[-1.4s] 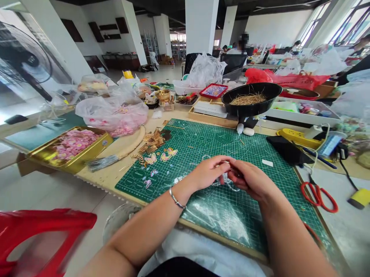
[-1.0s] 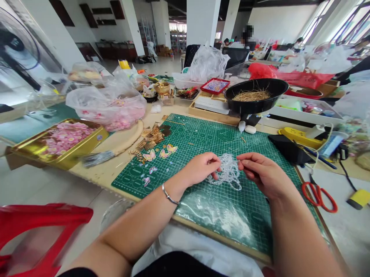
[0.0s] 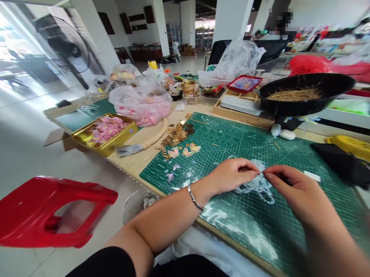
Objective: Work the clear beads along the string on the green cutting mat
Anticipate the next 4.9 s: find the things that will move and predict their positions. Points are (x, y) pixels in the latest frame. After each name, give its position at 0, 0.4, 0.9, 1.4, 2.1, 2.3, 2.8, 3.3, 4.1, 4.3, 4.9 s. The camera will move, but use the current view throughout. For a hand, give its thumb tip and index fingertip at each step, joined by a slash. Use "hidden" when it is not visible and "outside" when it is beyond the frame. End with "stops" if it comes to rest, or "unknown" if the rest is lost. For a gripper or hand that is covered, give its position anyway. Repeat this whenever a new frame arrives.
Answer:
left hand: (260, 175)/(262, 175) (260, 176)/(261, 176) (261, 179)/(262, 174) (258, 172)/(260, 178) (259, 174)/(259, 172) (258, 175)/(258, 172) (260, 174)/(262, 172) (264, 176)/(263, 174) (261, 174)/(264, 184) stops
right hand: (264, 174)/(263, 174) (265, 175)/(263, 176) (267, 174)/(265, 176) (266, 174)/(264, 175) (263, 176)/(262, 178) (264, 175)/(264, 178) (265, 173)/(265, 177) (265, 173)/(266, 178) (265, 174)/(265, 179) (267, 176)/(266, 180) (266, 179)/(266, 182)

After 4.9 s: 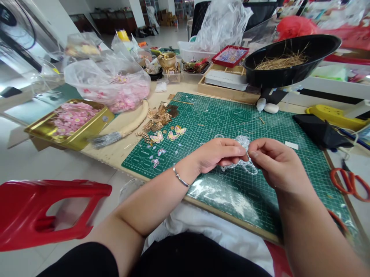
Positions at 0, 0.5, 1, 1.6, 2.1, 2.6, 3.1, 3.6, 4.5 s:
left hand: (245, 151)/(245, 159) (248, 153)/(244, 158) (245, 148)/(242, 155) (243, 137)/(246, 145) (244, 145)/(250, 141) (244, 146)/(247, 148) (241, 143)/(244, 144) (236, 139)/(239, 140) (242, 142)/(243, 144)
right hand: (249, 151)/(249, 154) (246, 154)/(248, 157) (247, 148)/(245, 149) (243, 140)/(240, 146) (247, 141)/(246, 148) (245, 151)/(250, 154) (245, 141)/(245, 149) (248, 140)/(246, 146) (242, 142)/(241, 135)

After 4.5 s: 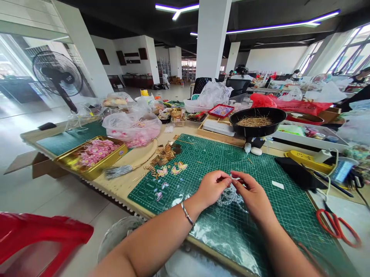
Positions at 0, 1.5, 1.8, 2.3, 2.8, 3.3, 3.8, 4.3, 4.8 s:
string of clear beads: (231, 194) (236, 194) (237, 194) (236, 194) (236, 192) (236, 192) (232, 196) (239, 193) (235, 192)
left hand: (231, 180)/(232, 181) (233, 183)/(234, 184) (233, 186)/(237, 180) (232, 184)/(233, 184) (223, 174)/(226, 176) (234, 188)/(235, 192) (230, 186)/(235, 189) (232, 185)/(233, 185) (230, 183)/(233, 183)
right hand: (231, 180)/(231, 173) (240, 176)/(236, 187) (235, 181)/(237, 188) (233, 183)/(232, 187) (284, 188)/(285, 192) (287, 215)/(281, 216) (231, 188)/(220, 180) (236, 182)/(238, 188) (241, 183)/(243, 186)

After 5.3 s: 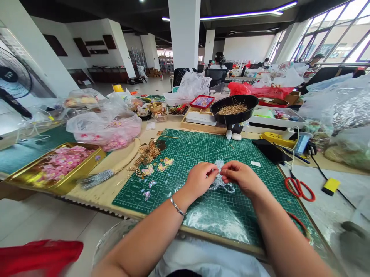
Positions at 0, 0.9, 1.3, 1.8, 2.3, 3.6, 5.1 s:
left hand: (218, 172)/(219, 171) (216, 170)/(218, 173) (214, 168)/(215, 168) (213, 167)/(213, 166) (209, 165)/(211, 164) (215, 169)/(217, 167) (220, 171)/(216, 166)
right hand: (220, 171)/(224, 171) (271, 184)/(263, 183) (213, 168)/(209, 173) (228, 156)/(222, 158) (226, 162)/(226, 166) (222, 166)/(222, 158) (222, 167)/(222, 159)

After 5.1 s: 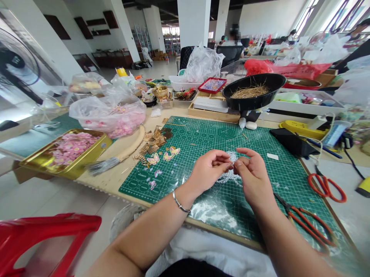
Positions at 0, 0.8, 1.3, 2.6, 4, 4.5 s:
left hand: (233, 165)/(229, 158) (233, 164)/(229, 157) (234, 164)/(229, 158) (228, 159)/(224, 155) (227, 163)/(224, 160) (222, 166)/(219, 155)
right hand: (236, 159)/(237, 151) (238, 161)/(239, 152) (237, 160)/(239, 152) (231, 160)/(231, 154) (231, 159)/(228, 155) (224, 165)/(221, 165)

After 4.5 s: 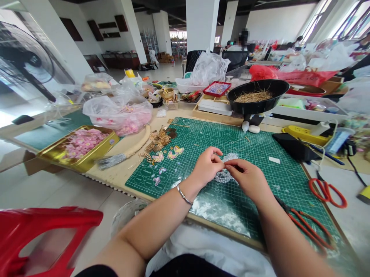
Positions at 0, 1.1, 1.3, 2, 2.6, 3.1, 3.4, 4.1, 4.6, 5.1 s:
string of clear beads: (226, 169) (227, 171) (223, 169) (223, 170) (219, 166) (219, 166) (219, 169) (223, 168) stops
left hand: (225, 166)/(222, 156) (227, 160)/(229, 163) (219, 150)/(220, 152) (218, 154)/(220, 158) (199, 132)/(201, 136) (205, 133)/(206, 135) (227, 145)/(226, 143) (224, 167)/(223, 165) stops
right hand: (226, 165)/(223, 165) (232, 165)/(231, 166) (233, 165)/(232, 164) (234, 166)/(232, 166) (226, 164)/(225, 162) (220, 172)/(217, 166) (229, 163)/(225, 159) (226, 168)/(225, 172) (224, 171)/(227, 176) (224, 167)/(227, 170)

